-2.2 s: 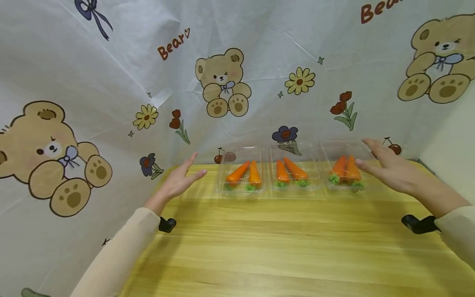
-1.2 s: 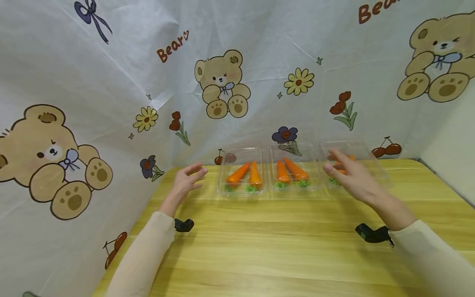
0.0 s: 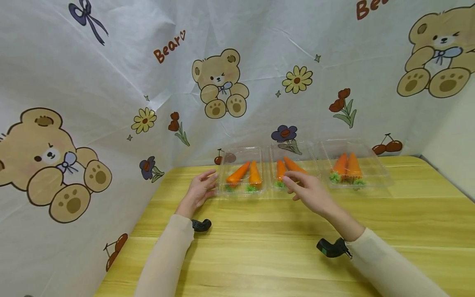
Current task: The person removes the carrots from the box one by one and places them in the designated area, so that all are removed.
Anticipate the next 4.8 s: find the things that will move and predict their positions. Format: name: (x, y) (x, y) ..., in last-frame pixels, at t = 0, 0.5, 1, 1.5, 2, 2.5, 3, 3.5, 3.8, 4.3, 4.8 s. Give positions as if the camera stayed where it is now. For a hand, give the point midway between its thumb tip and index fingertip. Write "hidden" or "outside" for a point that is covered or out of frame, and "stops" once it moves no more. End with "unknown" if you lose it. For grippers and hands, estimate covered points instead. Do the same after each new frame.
clear plastic clamshell box: (243, 173) (243, 173) (241, 174) (239, 176) (237, 179) (233, 180) (230, 183) (224, 183) (223, 183) (223, 184) (220, 186)
light orange toy carrot: (255, 175) (255, 175) (255, 175) (250, 176) (246, 178) (243, 179) (239, 178) (232, 179) (231, 179) (230, 180) (227, 182)
left hand: (219, 172) (220, 172) (218, 174) (217, 179) (215, 183) (213, 186) (211, 191) (210, 195) (210, 195) (200, 194) (185, 192)
right hand: (286, 178) (269, 190) (259, 196) (258, 198) (256, 197) (252, 201) (244, 205) (236, 209) (232, 212) (235, 213) (239, 216)

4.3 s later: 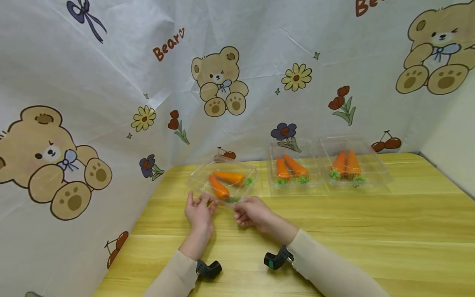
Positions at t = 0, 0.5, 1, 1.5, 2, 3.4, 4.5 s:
clear plastic clamshell box: (223, 181) (220, 184) (219, 186) (217, 186) (216, 186) (213, 189) (214, 190)
light orange toy carrot: (230, 177) (226, 179) (224, 181) (221, 182) (220, 182) stops
left hand: (200, 192) (185, 190) (184, 188) (184, 190) (183, 191) (182, 197) (181, 197)
right hand: (235, 210) (239, 213) (242, 214) (243, 211) (243, 205) stops

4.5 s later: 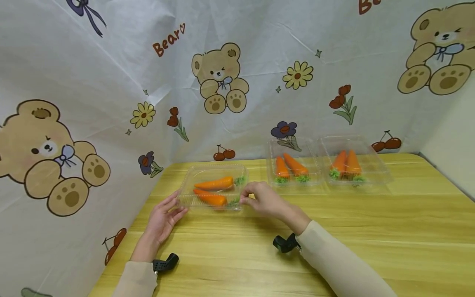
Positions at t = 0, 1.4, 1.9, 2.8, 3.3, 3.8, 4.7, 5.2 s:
clear plastic clamshell box: (213, 188) (214, 182) (217, 178) (218, 173) stops
right hand: (244, 203) (240, 161) (242, 145) (249, 142) (251, 149) (250, 155) (233, 156) (223, 167)

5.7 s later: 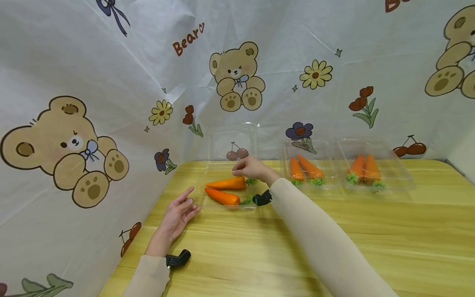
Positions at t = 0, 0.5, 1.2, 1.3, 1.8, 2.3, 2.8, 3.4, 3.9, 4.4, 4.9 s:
light orange toy carrot: (230, 183) (230, 183) (229, 187) (229, 187) (228, 187) (226, 181) (226, 176) (233, 172) (245, 174) (250, 174) (264, 177)
right hand: (235, 173) (233, 179) (232, 184) (232, 185) (232, 187) (230, 183) (229, 178) (237, 173) (248, 174) (254, 175) (268, 178)

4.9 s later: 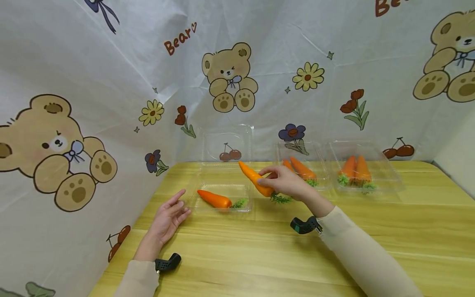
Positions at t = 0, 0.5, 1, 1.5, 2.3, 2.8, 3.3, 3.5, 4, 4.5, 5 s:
light orange toy carrot: (256, 179) (269, 181) (290, 184) (313, 183) (359, 168) (391, 162) (409, 166) (412, 170) (410, 183) (409, 187) (408, 187)
right hand: (261, 180) (275, 181) (295, 184) (319, 182) (366, 167) (401, 162) (421, 166) (422, 171) (424, 184) stops

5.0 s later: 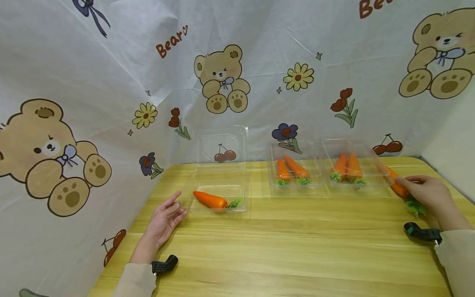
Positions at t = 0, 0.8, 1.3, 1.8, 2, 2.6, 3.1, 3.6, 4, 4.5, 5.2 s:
right hand: (411, 181) (411, 176) (412, 165) (386, 153) (376, 152) (348, 152) (322, 157) (302, 164) (288, 167) (268, 174) (238, 183)

